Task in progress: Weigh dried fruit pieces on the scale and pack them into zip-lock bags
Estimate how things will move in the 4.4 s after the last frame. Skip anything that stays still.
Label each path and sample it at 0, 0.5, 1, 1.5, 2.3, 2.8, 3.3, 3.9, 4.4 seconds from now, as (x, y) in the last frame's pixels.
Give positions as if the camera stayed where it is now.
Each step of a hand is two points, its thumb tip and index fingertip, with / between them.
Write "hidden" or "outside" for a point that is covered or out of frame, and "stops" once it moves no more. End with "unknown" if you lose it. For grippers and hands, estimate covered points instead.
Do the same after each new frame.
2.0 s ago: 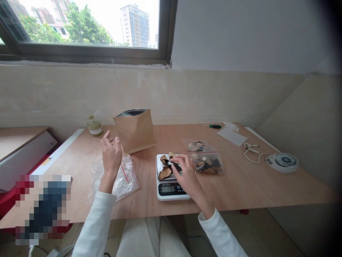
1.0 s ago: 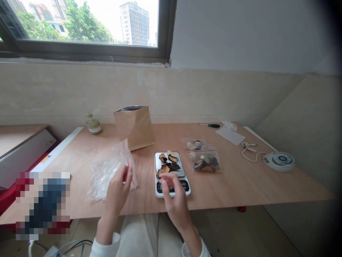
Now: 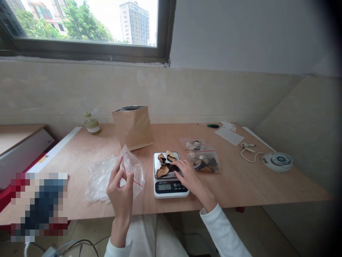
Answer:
clear zip-lock bag with red seal: (131, 169) (140, 171) (146, 170) (144, 170) (141, 169) (142, 169) (143, 170) (140, 172) (153, 179)
dark dried fruit pieces: (172, 168) (171, 167) (158, 158) (147, 172) (143, 172) (144, 173) (147, 174) (145, 175) hidden
tan and brown dried fruit pieces: (162, 166) (162, 166) (162, 166) (160, 164) (160, 159) (153, 147) (144, 169) (142, 174) hidden
tan dried fruit slice: (171, 157) (171, 157) (171, 157) (171, 157) hidden hidden (170, 156) (142, 172) hidden
left hand: (129, 172)/(130, 183) (136, 169)/(137, 179) (143, 169)/(147, 173) (137, 168)/(136, 158) (133, 171)/(132, 158) (135, 168)/(134, 158) (134, 170)/(134, 159) (128, 172)/(130, 160) (137, 184)/(145, 179)
right hand: (177, 170)/(171, 165) (176, 170)/(174, 167) (165, 160)/(161, 154) (163, 168)/(163, 166) (160, 160)/(157, 155) (153, 148)/(153, 141) (170, 157)/(168, 153) (162, 161)/(157, 156) (162, 177)/(156, 168)

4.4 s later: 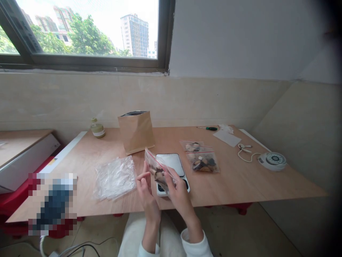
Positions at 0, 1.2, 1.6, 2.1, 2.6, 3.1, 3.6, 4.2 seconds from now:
clear zip-lock bag with red seal: (158, 173) (166, 183) (162, 181) (156, 181) (156, 177) (155, 174) (157, 172) (181, 166)
left hand: (143, 179)/(150, 175) (146, 174)/(145, 174) (148, 173)/(148, 172) (150, 176)/(152, 174) (145, 172)/(145, 171) (143, 165)/(142, 168) (142, 164)/(141, 168) (159, 160)/(161, 164)
right hand: (165, 173)/(160, 165) (190, 172)/(185, 172) (177, 170)/(177, 159) (157, 169)/(155, 177) (158, 166)/(160, 171) (166, 164)/(166, 168) (174, 164)/(174, 169) (203, 151)/(198, 155)

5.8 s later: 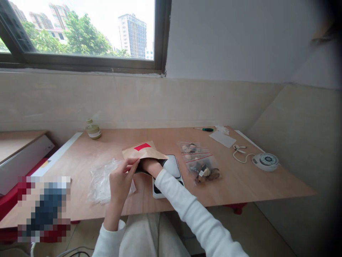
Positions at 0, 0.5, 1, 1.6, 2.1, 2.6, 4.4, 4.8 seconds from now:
handful of dark dried fruit pieces: hidden hidden hidden (154, 163) (165, 162) (167, 162) (164, 161) (164, 161)
left hand: (138, 163)/(138, 162) (140, 163)/(140, 162) (141, 162)/(141, 161) (143, 159)/(143, 158) (136, 153)/(135, 152) stops

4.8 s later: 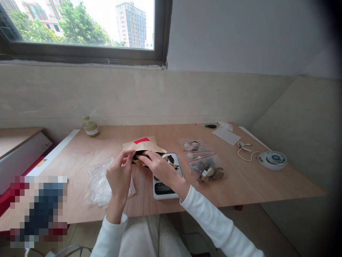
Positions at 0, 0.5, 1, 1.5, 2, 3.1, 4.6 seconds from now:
brown kraft paper pouch: (143, 149) (142, 147) (142, 148) (142, 148) (139, 145) (135, 133) (135, 133)
brown dried fruit slice: hidden (170, 154) (162, 167) (161, 152) (157, 151) stops
left hand: (134, 154)/(134, 153) (128, 147)/(128, 145) (128, 147)/(128, 146) (128, 147)/(128, 147) (125, 140)/(124, 138) (132, 161)/(132, 158) (131, 180)/(129, 183)
right hand: (148, 162)/(136, 158) (173, 159)/(169, 153) (165, 168)/(161, 164) (162, 156)/(158, 153) (177, 151)/(168, 149) unknown

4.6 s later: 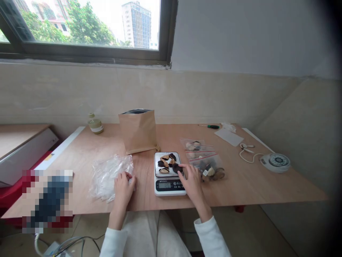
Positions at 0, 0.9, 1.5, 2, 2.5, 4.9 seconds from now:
brown kraft paper pouch: (138, 131) (138, 131) (138, 131) (138, 131) (138, 131) (144, 147)
clear zip-lock bag with red seal: (119, 176) (119, 176) (130, 166) (107, 175) stops
brown dried fruit slice: (158, 148) (158, 148) (158, 148) (157, 144) hidden (175, 146)
left hand: (133, 177)/(131, 179) (131, 176)/(131, 179) (136, 187)/(138, 188) (97, 184)/(95, 191) (111, 170)/(109, 176) (133, 151)/(132, 149)
right hand: (180, 171)/(179, 166) (183, 171)/(180, 166) (140, 174)/(138, 178) (154, 144)/(154, 147) unknown

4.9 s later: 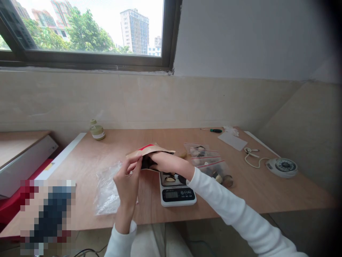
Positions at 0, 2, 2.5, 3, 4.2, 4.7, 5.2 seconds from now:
brown kraft paper pouch: (150, 154) (153, 156) (153, 155) (153, 153) (146, 138) stops
clear zip-lock bag with red seal: (112, 190) (112, 190) (112, 190) (112, 190) (112, 190) (131, 180) (147, 177)
left hand: (141, 161)/(140, 158) (151, 167)/(151, 164) (147, 166)/(147, 163) (144, 161)/(144, 157) (132, 176)/(127, 175) (134, 187)/(132, 188) (145, 198)/(146, 186)

